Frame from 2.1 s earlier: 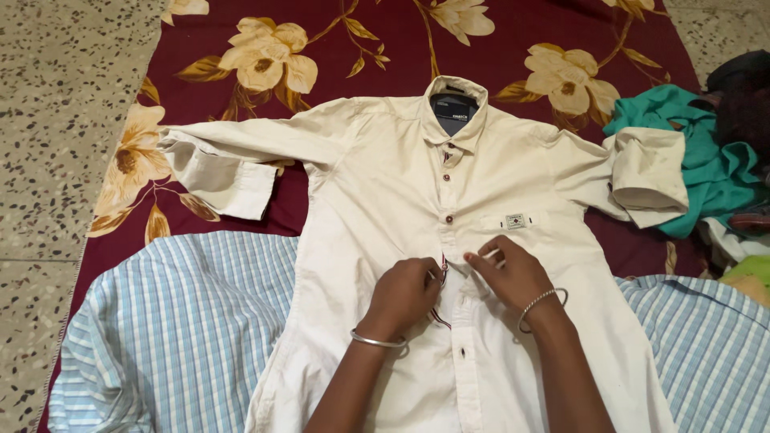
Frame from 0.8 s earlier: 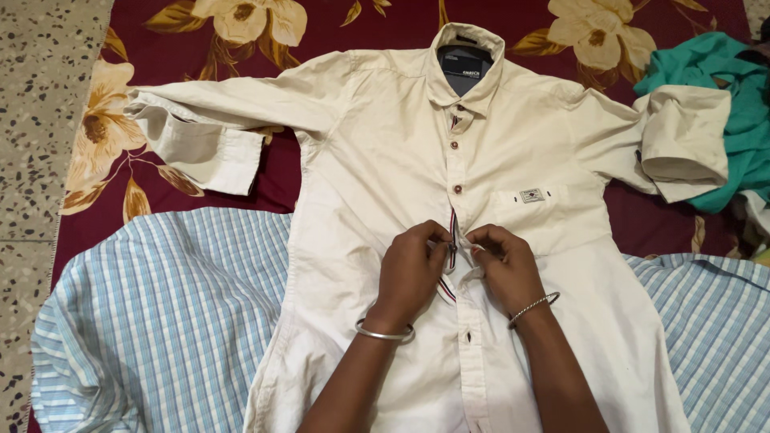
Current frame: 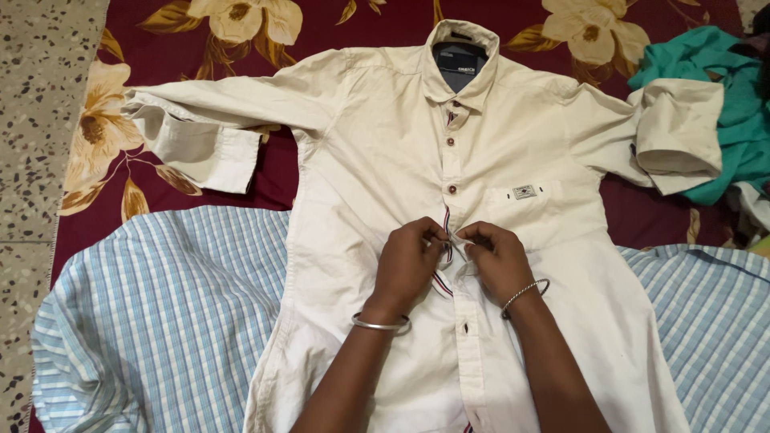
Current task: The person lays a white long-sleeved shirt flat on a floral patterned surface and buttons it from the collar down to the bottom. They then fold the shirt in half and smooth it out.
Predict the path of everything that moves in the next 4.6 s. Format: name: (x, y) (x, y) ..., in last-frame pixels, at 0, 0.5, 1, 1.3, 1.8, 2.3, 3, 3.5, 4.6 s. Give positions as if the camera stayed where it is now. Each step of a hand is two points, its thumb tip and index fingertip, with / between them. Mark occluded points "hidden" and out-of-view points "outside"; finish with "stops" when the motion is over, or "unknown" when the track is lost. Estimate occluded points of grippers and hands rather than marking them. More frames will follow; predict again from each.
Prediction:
white long-sleeved shirt: (452, 238) (452, 236) (452, 236) (453, 236) (452, 236) (449, 236) (446, 235) (452, 239) (449, 170)
left hand: (440, 240)/(441, 237) (442, 240)/(443, 236) (444, 232)/(447, 234) (447, 238)/(447, 238) (445, 237)/(443, 235) (443, 234)/(425, 232) (440, 238)/(422, 239) (379, 205)/(373, 194) (286, 34)/(275, 29)
right hand: (468, 249)/(459, 239) (461, 239)/(456, 236) (456, 241)/(455, 236) (460, 242)/(455, 237) (461, 240)/(457, 235) (455, 243)/(454, 235) (457, 237)/(453, 235) (548, 223)/(537, 215) (650, 75)/(637, 75)

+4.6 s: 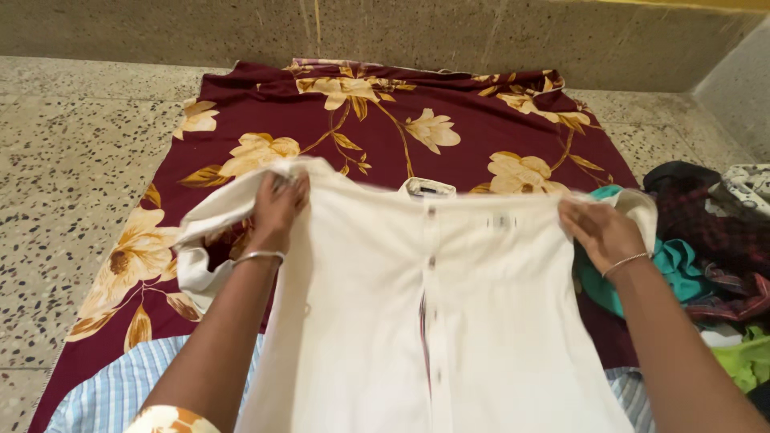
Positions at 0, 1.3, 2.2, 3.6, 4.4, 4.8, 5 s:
white long-sleeved shirt: (431, 283) (433, 288) (435, 302) (430, 298) (426, 291) (423, 281) (425, 281)
left hand: (298, 179)/(289, 173) (306, 341)/(306, 314) outside/(297, 365) outside (408, 318)/(411, 317) (404, 287)/(413, 271) (408, 290)/(419, 272)
right hand: (588, 205)/(580, 203) (576, 394)/(608, 366) outside/(617, 363) outside/(505, 417) (430, 321)/(437, 311) (430, 286)/(433, 284) (418, 286)/(431, 280)

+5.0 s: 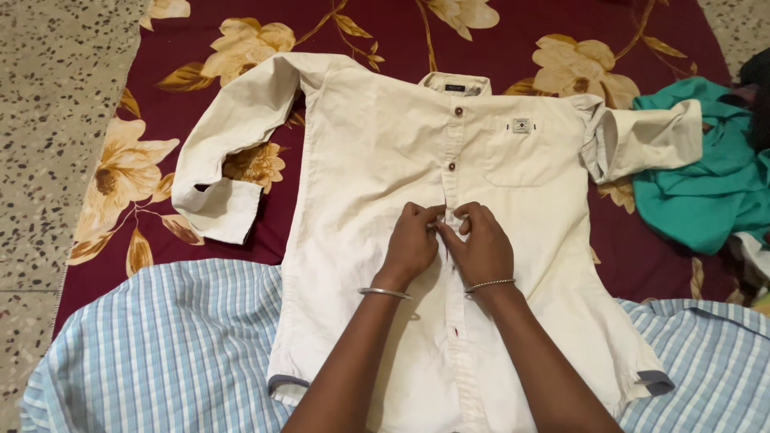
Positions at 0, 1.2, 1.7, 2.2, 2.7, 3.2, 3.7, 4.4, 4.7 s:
left hand: (430, 230)/(443, 208) (442, 215)/(442, 212) (440, 215)/(438, 210) (437, 215)/(427, 208) (438, 219)/(421, 217) (441, 221)/(427, 221) (438, 224)/(428, 214) (425, 281)/(437, 259) (442, 279)/(445, 265)
right hand: (443, 226)/(458, 218) (456, 219)/(452, 215) (461, 223)/(451, 215) (457, 220)/(451, 215) (451, 222)/(451, 216) (456, 219)/(459, 218) (463, 216)/(458, 213) (443, 281)/(464, 268) (465, 274)/(465, 275)

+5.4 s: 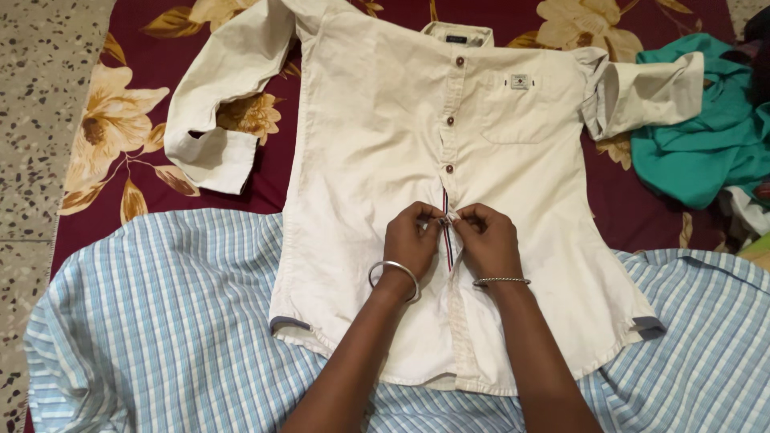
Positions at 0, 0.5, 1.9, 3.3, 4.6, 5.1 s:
left hand: (438, 221)/(440, 218) (439, 219)/(428, 217) (437, 218)/(425, 214) (441, 217)/(428, 215) (418, 223)/(409, 217) (417, 230)/(413, 220)
right hand: (456, 220)/(455, 221) (450, 222)/(452, 223) (450, 225)/(448, 219) (459, 209)/(458, 211) (428, 227)/(434, 221) (431, 228)/(436, 227)

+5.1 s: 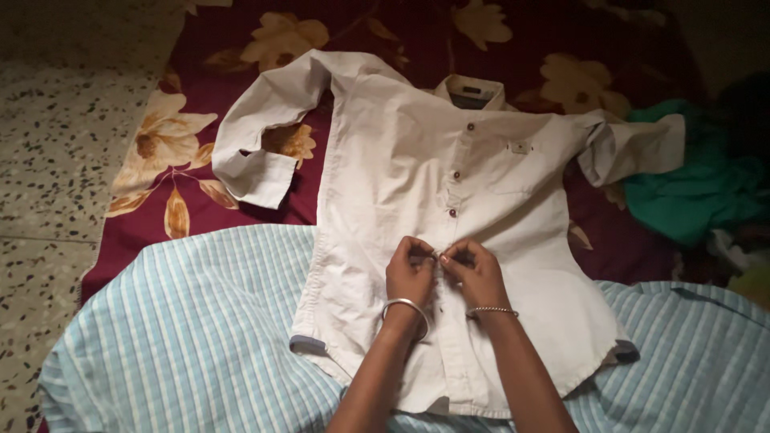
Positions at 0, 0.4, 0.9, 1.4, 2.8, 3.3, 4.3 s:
left hand: (429, 260)/(425, 250) (429, 259)/(430, 251) (428, 300)/(424, 290) (446, 313)/(443, 306) (453, 321)/(446, 310) (453, 301)/(448, 301) (441, 285)/(440, 286)
right hand: (442, 259)/(447, 258) (447, 261)/(447, 261) (477, 291)/(480, 284) (453, 322)/(471, 308) (488, 314)/(477, 312) (478, 303)/(464, 296) (455, 287)/(454, 282)

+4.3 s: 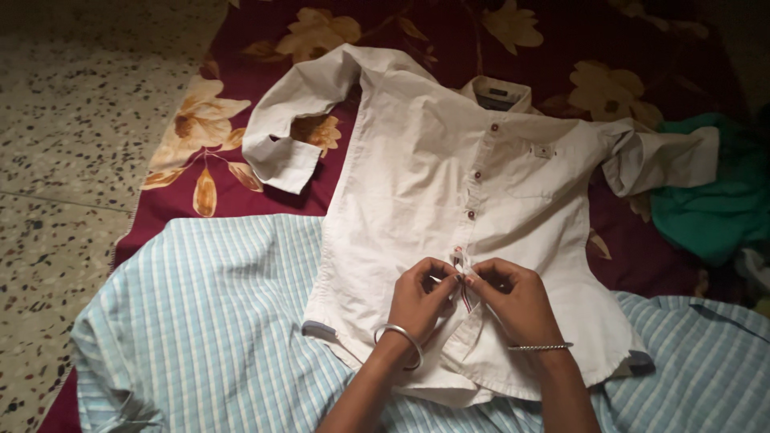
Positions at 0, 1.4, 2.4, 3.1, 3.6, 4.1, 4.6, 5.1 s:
white long-sleeved shirt: (469, 216) (471, 221) (475, 219) (480, 227) (472, 231) (479, 226) (436, 253) (416, 263)
left hand: (457, 278)/(456, 279) (460, 282)/(453, 286) (465, 285)/(447, 281) (353, 240)/(331, 234) (325, 216)/(316, 212) (315, 182)/(310, 173) (234, 234)/(241, 224) (296, 241)/(261, 210)
right hand: (470, 281)/(469, 277) (469, 289)/(468, 287) (486, 286)/(484, 289) (550, 264)/(589, 230) (546, 277)/(571, 231) (581, 252)/(591, 223) (573, 338)/(570, 303) (517, 269)/(531, 239)

